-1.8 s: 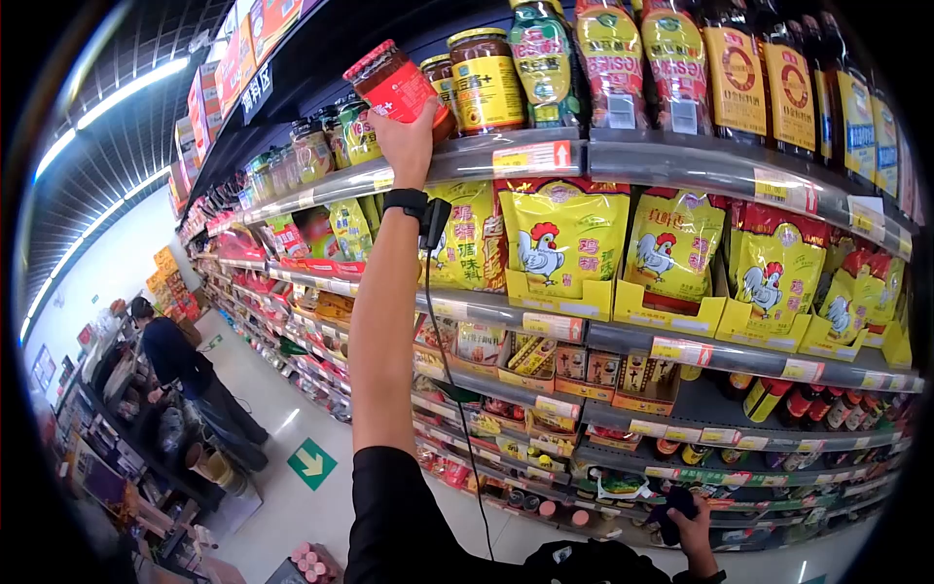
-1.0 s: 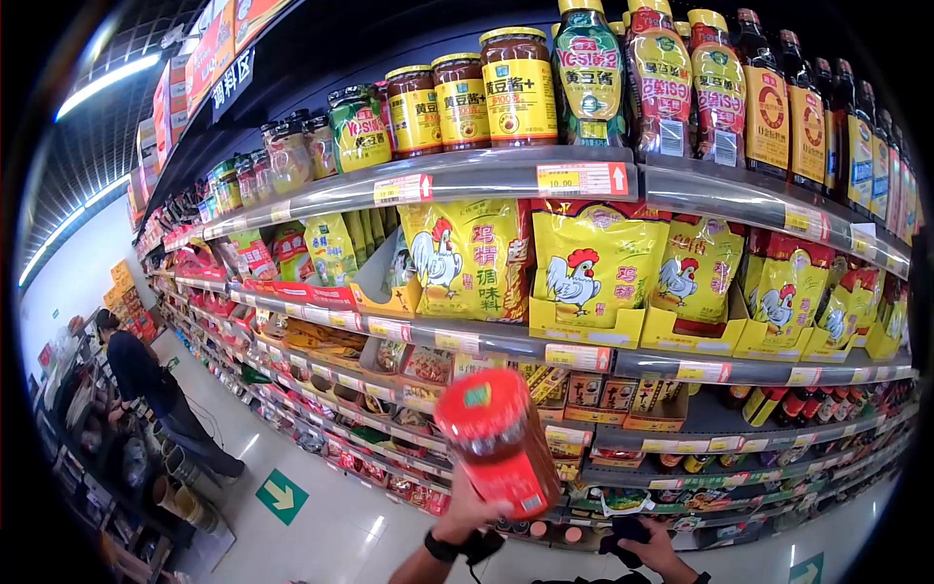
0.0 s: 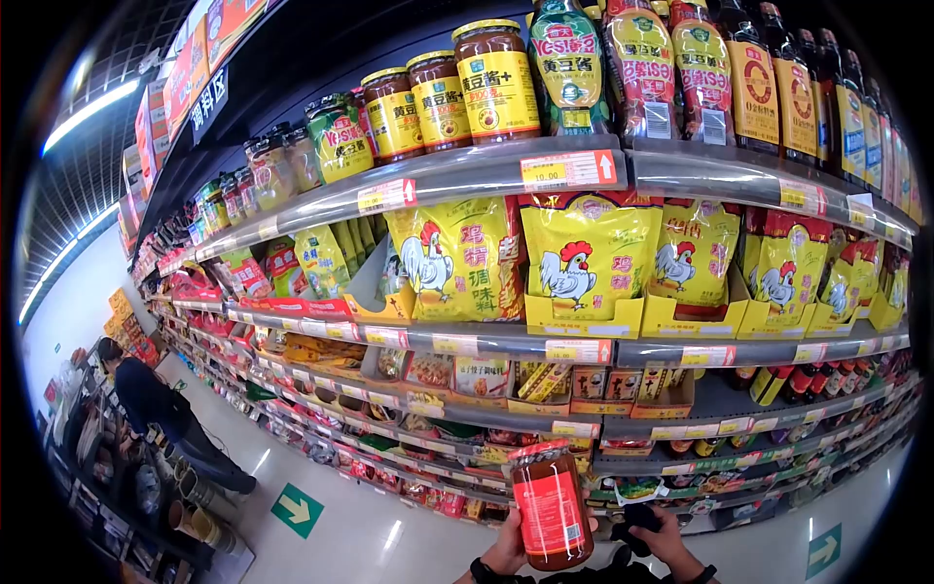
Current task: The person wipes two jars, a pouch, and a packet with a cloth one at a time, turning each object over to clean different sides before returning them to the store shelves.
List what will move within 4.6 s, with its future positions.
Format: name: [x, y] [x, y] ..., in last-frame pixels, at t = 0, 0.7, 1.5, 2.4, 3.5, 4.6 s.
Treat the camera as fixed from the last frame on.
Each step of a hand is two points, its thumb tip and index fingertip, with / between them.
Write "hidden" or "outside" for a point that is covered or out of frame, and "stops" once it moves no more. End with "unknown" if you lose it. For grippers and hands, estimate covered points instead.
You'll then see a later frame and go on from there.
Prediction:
red-labeled soybean paste jar: [550, 505] [554, 517] [629, 507] [627, 504] [544, 492] [522, 506]
dark purple cloth: [636, 527] [641, 526] [702, 512] [676, 464] [570, 489] [537, 488]
left hand: [512, 500]/[569, 485] [515, 504]/[558, 504] [590, 502]/[626, 494] [599, 481]/[630, 486] [517, 461]/[550, 473] [506, 485]/[526, 493]
right hand: [630, 530]/[633, 515] [637, 529]/[639, 514] [703, 513]/[702, 494] [679, 476]/[689, 445] [573, 506]/[569, 485] [537, 514]/[522, 494]

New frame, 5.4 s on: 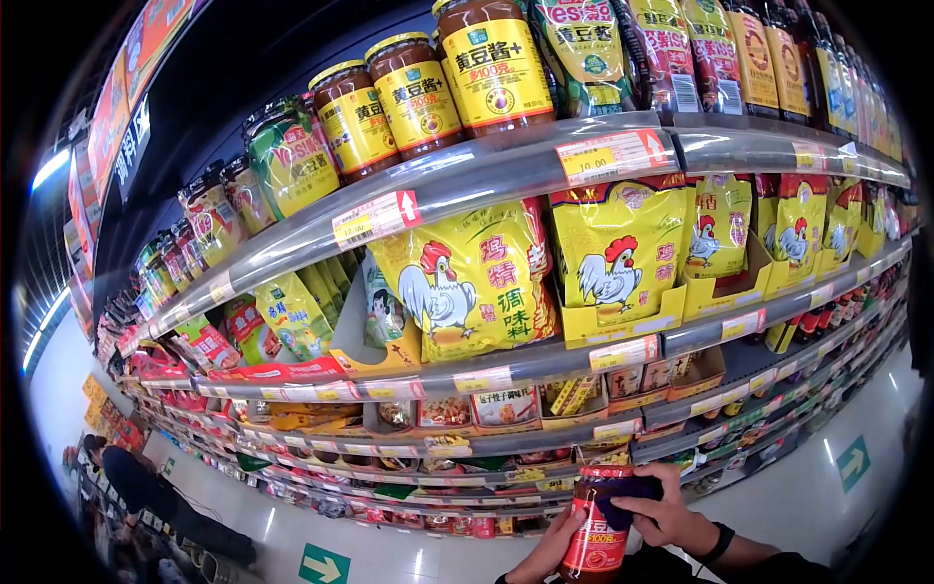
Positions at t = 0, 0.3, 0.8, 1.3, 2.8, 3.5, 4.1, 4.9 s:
red-labeled soybean paste jar: [598, 526] [589, 522] [582, 508] [590, 499] [702, 515] [724, 512] [708, 515] [566, 535]
dark purple cloth: [628, 498] [620, 523] [612, 507] [619, 482] [733, 497] [753, 494] [747, 521] [613, 556]
left hand: [576, 508]/[597, 507] [564, 504]/[597, 506] [559, 493]/[589, 497] [568, 485]/[595, 489] [671, 508]/[691, 497] [698, 514]/[712, 496] [685, 510]/[703, 500] [540, 539]/[546, 523]
right hand: [633, 515]/[617, 502] [626, 541]/[609, 530] [620, 522]/[601, 511] [624, 494]/[609, 479] [739, 503]/[728, 493] [759, 497]/[747, 492] [751, 526]/[743, 519] [613, 543]/[606, 540]

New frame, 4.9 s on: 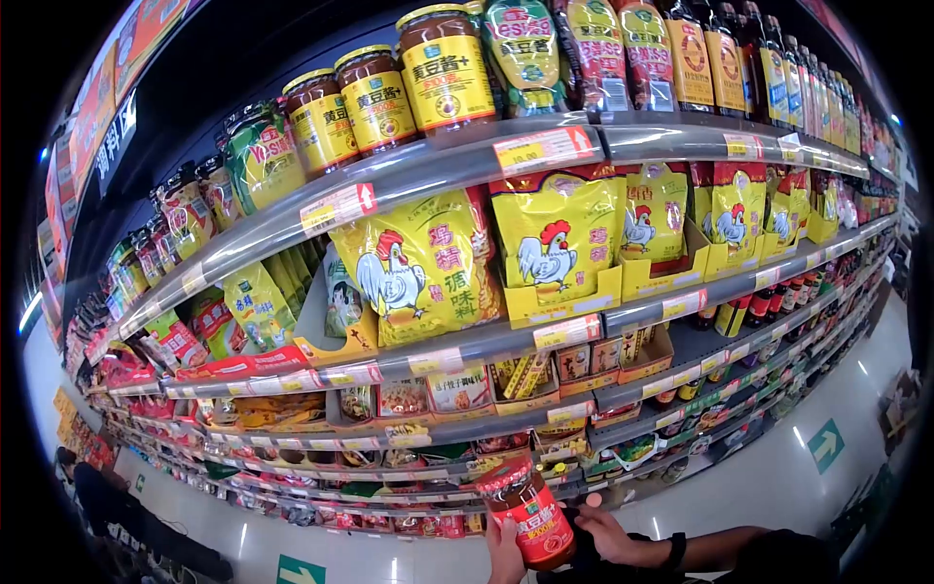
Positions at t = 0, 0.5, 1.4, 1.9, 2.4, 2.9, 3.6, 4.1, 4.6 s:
red-labeled soybean paste jar: [528, 512] [538, 522] [496, 526] [517, 552] [538, 542] [610, 521] [654, 504] [638, 505] [610, 488]
dark purple cloth: [579, 533] [559, 508] [552, 522] [559, 525] [562, 500] [623, 486] [650, 456] [630, 454] [639, 496]
left hand: [503, 516]/[508, 502] [514, 516]/[523, 503] [461, 523]/[515, 517] [491, 552]/[517, 537] [516, 537]/[539, 529] [603, 513]/[593, 505] [659, 508]/[631, 485] [639, 507]/[617, 496] [635, 500]/[582, 490]
right hand: [577, 520]/[570, 517] [562, 519]/[550, 499] [555, 536]/[544, 516] [565, 537]/[550, 517] [574, 512]/[556, 495] [633, 497]/[619, 481] [652, 453]/[637, 455] [634, 446]/[624, 456] [624, 476]/[608, 484]

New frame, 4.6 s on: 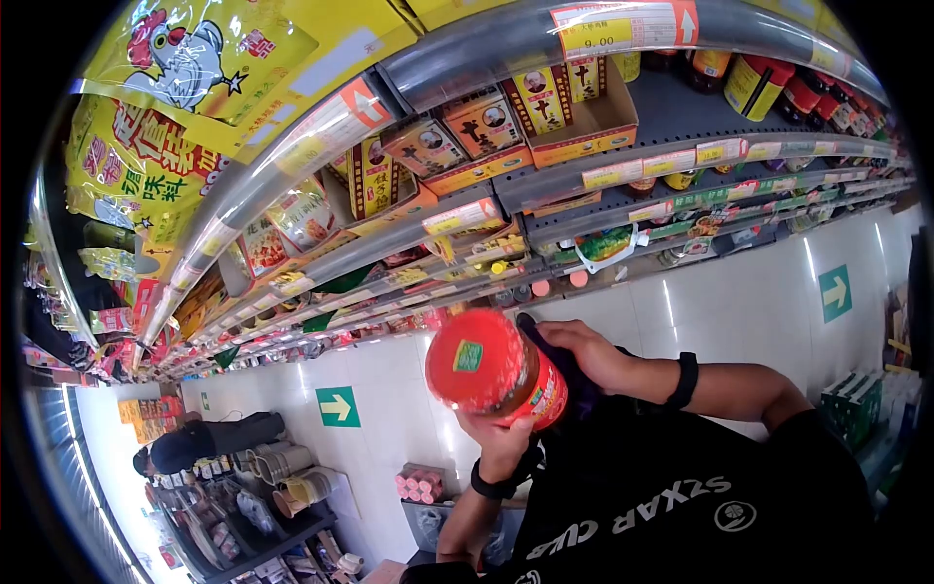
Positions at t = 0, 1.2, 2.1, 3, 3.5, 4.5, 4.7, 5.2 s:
red-labeled soybean paste jar: [499, 372] [515, 388] [513, 384] [484, 389] [398, 435] [331, 464] [335, 461] [355, 461]
dark purple cloth: [566, 368] [564, 396] [585, 366] [559, 342] [445, 441] [369, 448] [373, 443] [413, 403]
left hand: [526, 413]/[465, 363] [556, 420]/[490, 332] [541, 441]/[476, 342] [470, 447]/[412, 373] [403, 458]/[359, 399] [356, 487]/[309, 433] [363, 481]/[311, 432] [339, 514]/[302, 443]
right hand: [544, 333]/[523, 339] [530, 354]/[516, 322] [550, 308]/[527, 327] [555, 316]/[536, 306] [466, 452]/[434, 434] [363, 456]/[359, 414] [371, 454]/[365, 418] [413, 390]/[390, 399]

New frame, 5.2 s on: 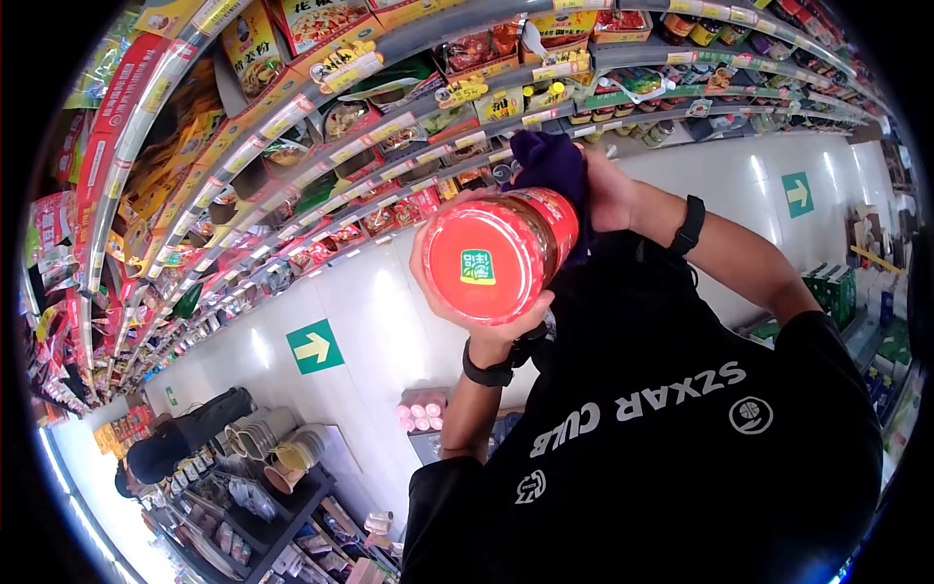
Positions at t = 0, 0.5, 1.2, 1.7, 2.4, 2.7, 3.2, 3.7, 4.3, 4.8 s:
red-labeled soybean paste jar: [501, 251] [538, 186] [664, 86] [680, 64] [787, 63] [797, 75] [720, 68] [703, 66] [553, 66] [561, 66]
dark purple cloth: [553, 168] [577, 155] [667, 86] [687, 95] [749, 43] [711, 57] [710, 95] [706, 128] [614, 188] [614, 192]
left hand: [558, 303]/[428, 209] [592, 208]/[462, 143] [685, 51]/[634, 19] [721, 49]/outside [796, 90]/[777, 36] [796, 97]/[787, 44] [769, 62]/[751, 14] [796, 120]/outside [642, 122]/[538, 44] [649, 125]/[551, 40]
right hand: [553, 149]/[514, 175] [581, 138]/[532, 173] [666, 63]/[637, 76] [668, 61]/[646, 62] [756, 40]/[729, 33] [708, 46]/[689, 60] [698, 59]/[676, 65] [696, 54]/[645, 63] [603, 66]/[542, 83] [614, 78]/[558, 85]

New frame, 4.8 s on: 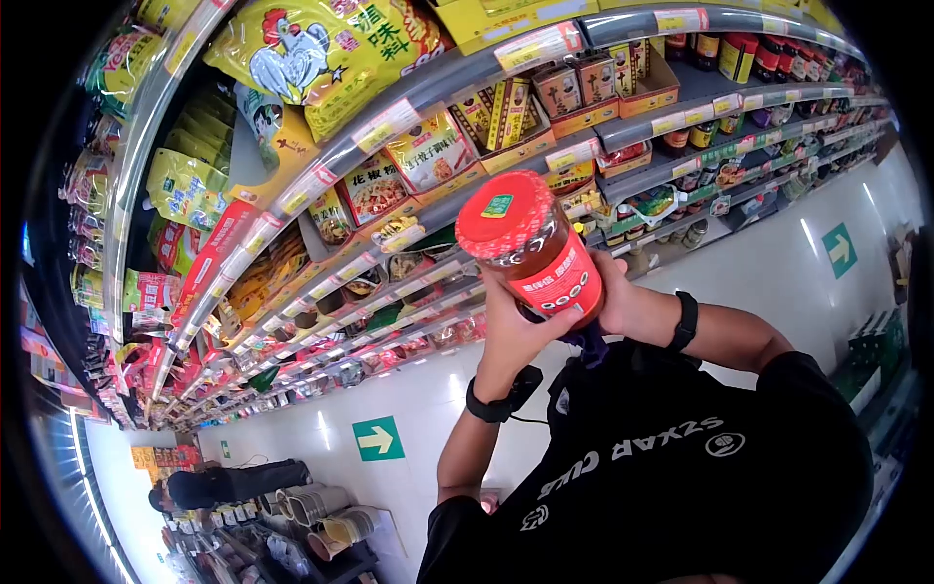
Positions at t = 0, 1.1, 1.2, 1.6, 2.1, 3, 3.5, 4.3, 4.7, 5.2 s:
red-labeled soybean paste jar: [531, 255] [614, 202] [620, 200] [612, 192] [535, 211] [387, 164] hidden hidden hidden hidden
dark purple cloth: [587, 342] [665, 245] [666, 236] [654, 199] [603, 201] [681, 208] [732, 192] [767, 185] [763, 177] [752, 167]
left hand: [577, 308]/[514, 245] [658, 238]/[598, 185] [662, 237]/[603, 187] [668, 246]/[599, 194] [614, 253]/[525, 218] [522, 216]/[388, 174] outside unknown
right hand: [584, 246]/[543, 258] [646, 193]/[613, 210] [658, 187]/[617, 206] [653, 176]/[606, 182] [612, 198]/[558, 199] [686, 168]/[667, 184] [740, 157]/[723, 166] [780, 149]/[762, 148] [776, 146]/[758, 148] [765, 134]/[745, 138]

